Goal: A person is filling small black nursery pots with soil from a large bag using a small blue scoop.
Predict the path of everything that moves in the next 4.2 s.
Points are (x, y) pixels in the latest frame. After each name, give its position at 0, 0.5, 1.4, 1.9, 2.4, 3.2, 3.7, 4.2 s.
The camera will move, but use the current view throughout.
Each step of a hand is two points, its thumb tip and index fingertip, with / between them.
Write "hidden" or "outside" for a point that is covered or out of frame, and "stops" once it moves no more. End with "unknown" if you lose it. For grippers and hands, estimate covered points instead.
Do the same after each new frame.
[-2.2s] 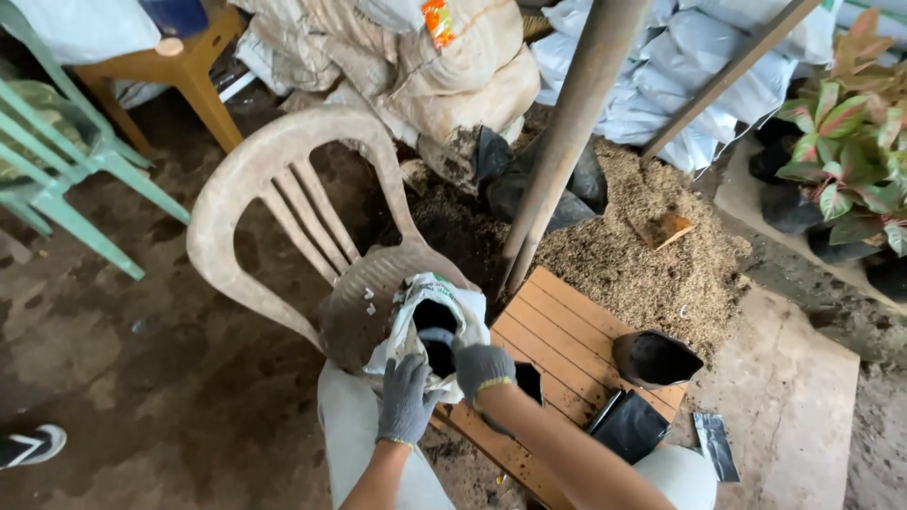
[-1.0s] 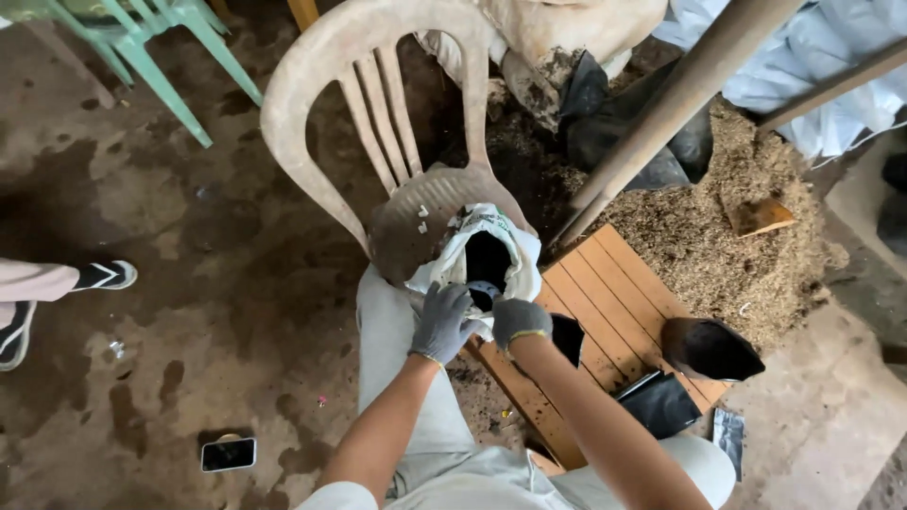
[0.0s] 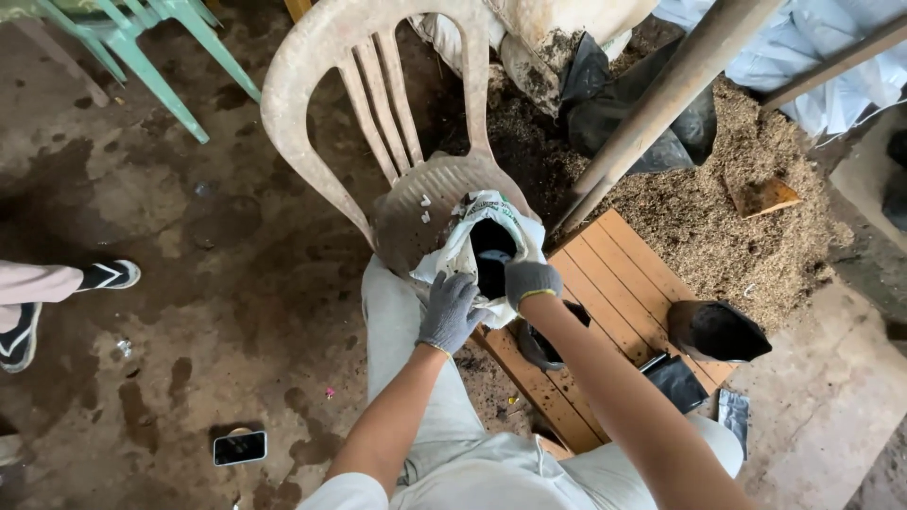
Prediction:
small blue plastic scoop: (495, 256) (492, 243) (495, 286) (492, 284) (511, 280) (583, 338) (577, 333) (568, 331)
left hand: (489, 309)/(479, 290) (488, 310)/(480, 291) (489, 304)/(479, 291) (486, 304)/(474, 284) (483, 287)/(470, 265) (533, 297)/(520, 279) (524, 281)/(510, 272) (524, 294)/(513, 280)
right hand: (509, 277)/(516, 284) (517, 277)/(519, 269) (514, 319)/(511, 311) (496, 321)/(496, 315) (514, 316)/(517, 305) (579, 382)/(584, 360) (588, 388)/(589, 363) (587, 378)/(591, 349)

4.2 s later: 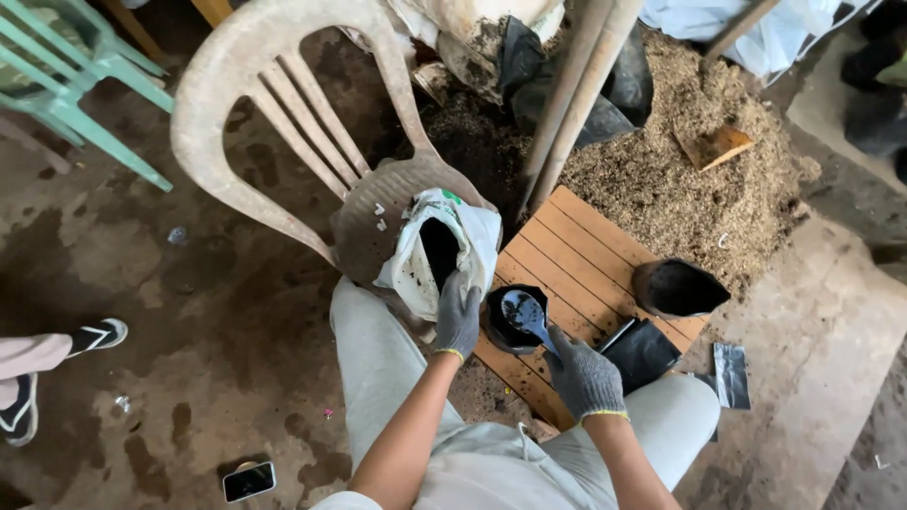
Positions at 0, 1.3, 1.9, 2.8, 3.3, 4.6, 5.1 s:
right hand: (548, 355)/(550, 327) (558, 368)/(557, 366) (555, 356)/(554, 360) (562, 361)/(559, 369) (548, 353)/(547, 358) (551, 333)/(558, 341) (542, 337)/(551, 347)

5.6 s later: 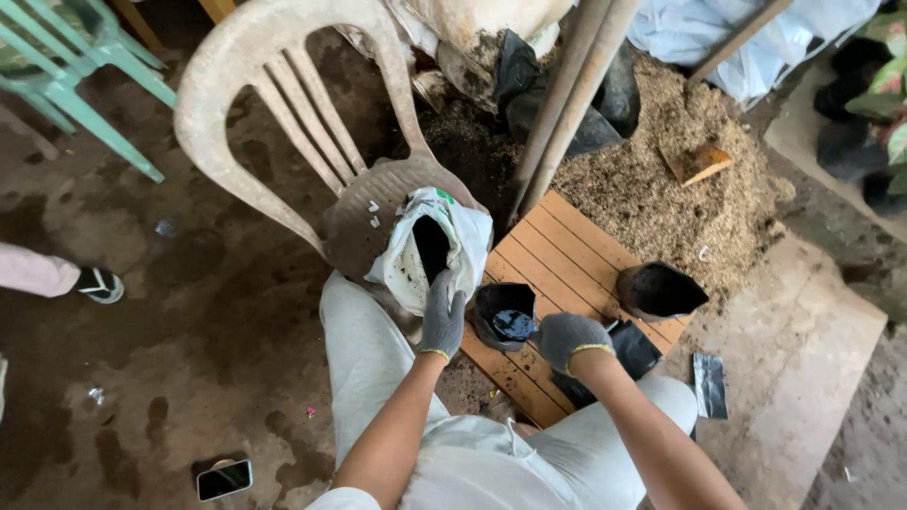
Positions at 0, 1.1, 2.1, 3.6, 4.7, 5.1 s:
small blue plastic scoop: (514, 324) (462, 283) (449, 268) (507, 319) stops
left hand: (463, 290)/(455, 273) (417, 285)/(406, 269) (420, 281)/(408, 262) (471, 285)/(480, 272) (472, 277)/(482, 275) (475, 279)/(479, 276)
right hand: (546, 326)/(552, 341) (482, 319)/(481, 316) (472, 290)/(477, 283) (529, 352)/(531, 351) (546, 354)/(534, 336) (526, 363)/(526, 367)

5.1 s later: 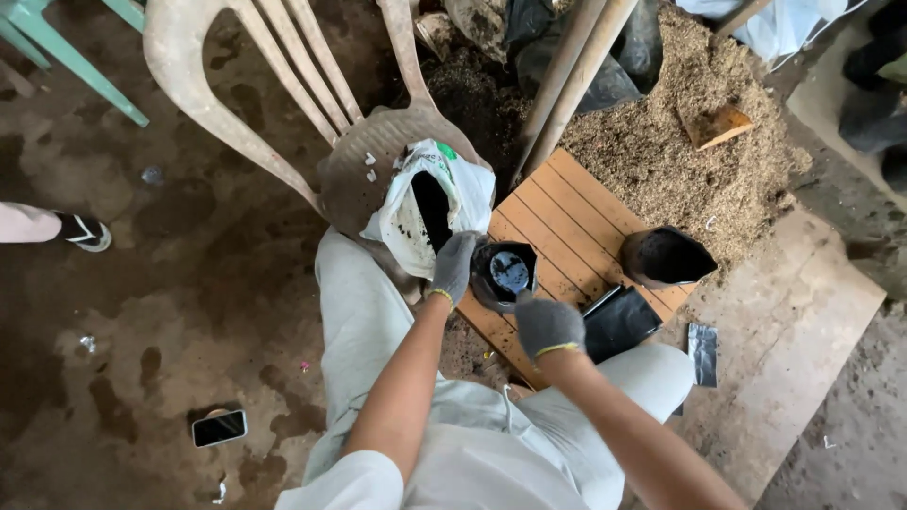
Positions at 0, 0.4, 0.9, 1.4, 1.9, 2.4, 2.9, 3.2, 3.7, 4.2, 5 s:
small blue plastic scoop: (510, 273) (507, 276) (502, 278) (519, 273) (512, 279) (506, 279) (515, 265) (505, 281) (498, 281) (499, 285) (513, 249)
left hand: (478, 235)/(481, 232) (489, 259)/(483, 240) (480, 260)/(482, 238) (474, 247)/(482, 237) (471, 239)/(480, 231) stops
right hand: (526, 322)/(526, 326) (515, 315)/(518, 327) (504, 329)/(504, 339) (534, 322)/(533, 317) (523, 327)/(519, 331) (511, 331)/(513, 318) (534, 313)/(525, 320) (507, 330)/(510, 319) (513, 341)/(510, 310) (520, 325)/(520, 317) (531, 319)/(533, 280)

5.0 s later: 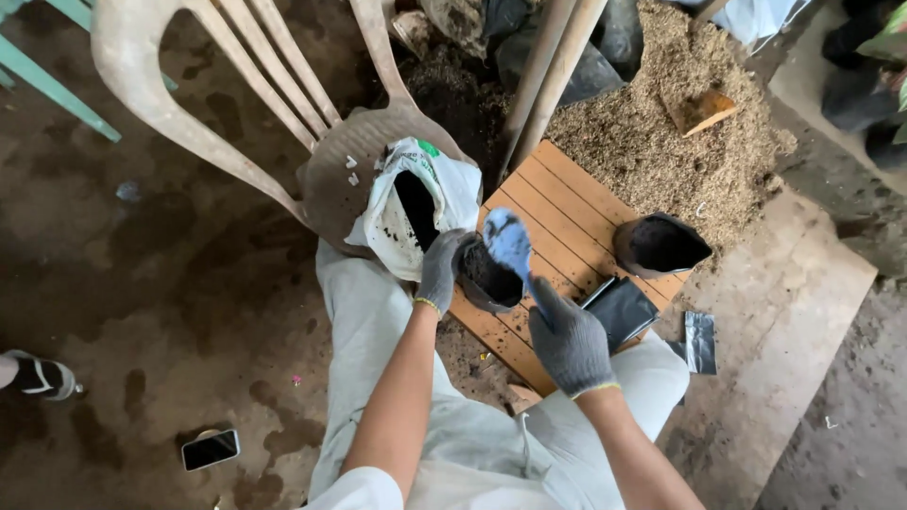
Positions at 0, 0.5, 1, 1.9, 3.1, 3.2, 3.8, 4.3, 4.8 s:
small blue plastic scoop: (509, 245) (494, 272) (488, 271) (513, 251) (531, 233) (489, 272) (522, 246) (491, 276) (534, 249)
left hand: (460, 239)/(467, 231) (456, 237)/(465, 228) (460, 235)/(466, 226) (463, 235)/(469, 226) (464, 234)/(470, 228) (461, 232)/(468, 226) (461, 236)/(467, 224) (463, 240)/(457, 233) (464, 258)/(460, 252)
right hand: (531, 317)/(531, 276) (526, 322)/(519, 296) (522, 325)/(514, 301) (530, 321)/(530, 292) (530, 319)/(532, 289) (518, 329)/(517, 298) (516, 326)/(522, 291) (516, 333)/(521, 302) (523, 321)/(529, 305)

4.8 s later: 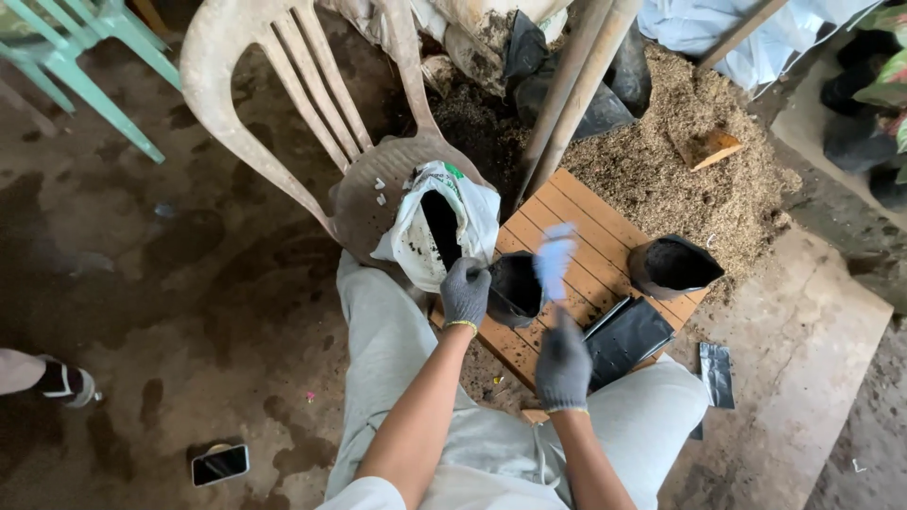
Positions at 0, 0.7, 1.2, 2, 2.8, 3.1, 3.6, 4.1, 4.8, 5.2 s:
small blue plastic scoop: (554, 259) (569, 238) (516, 285) (511, 292) (553, 242) (543, 248) (517, 289) (516, 281) (437, 224) (429, 194)
left hand: (486, 269)/(482, 264) (472, 264)/(481, 254) (473, 258)/(477, 253) (465, 258)/(475, 252) (463, 255)/(477, 249) (464, 254)/(478, 251) (468, 253)/(479, 249) (462, 246)/(465, 244) (453, 269)/(439, 255) (454, 280)/(435, 251)
right hand: (543, 328)/(549, 313) (554, 336)/(558, 319) (539, 319)/(545, 310) (556, 294)/(567, 307) (579, 294)/(575, 301) (578, 294)/(577, 299) (572, 306)/(574, 309) (577, 305)/(578, 307) (444, 232)/(457, 223) (424, 208)/(451, 199)

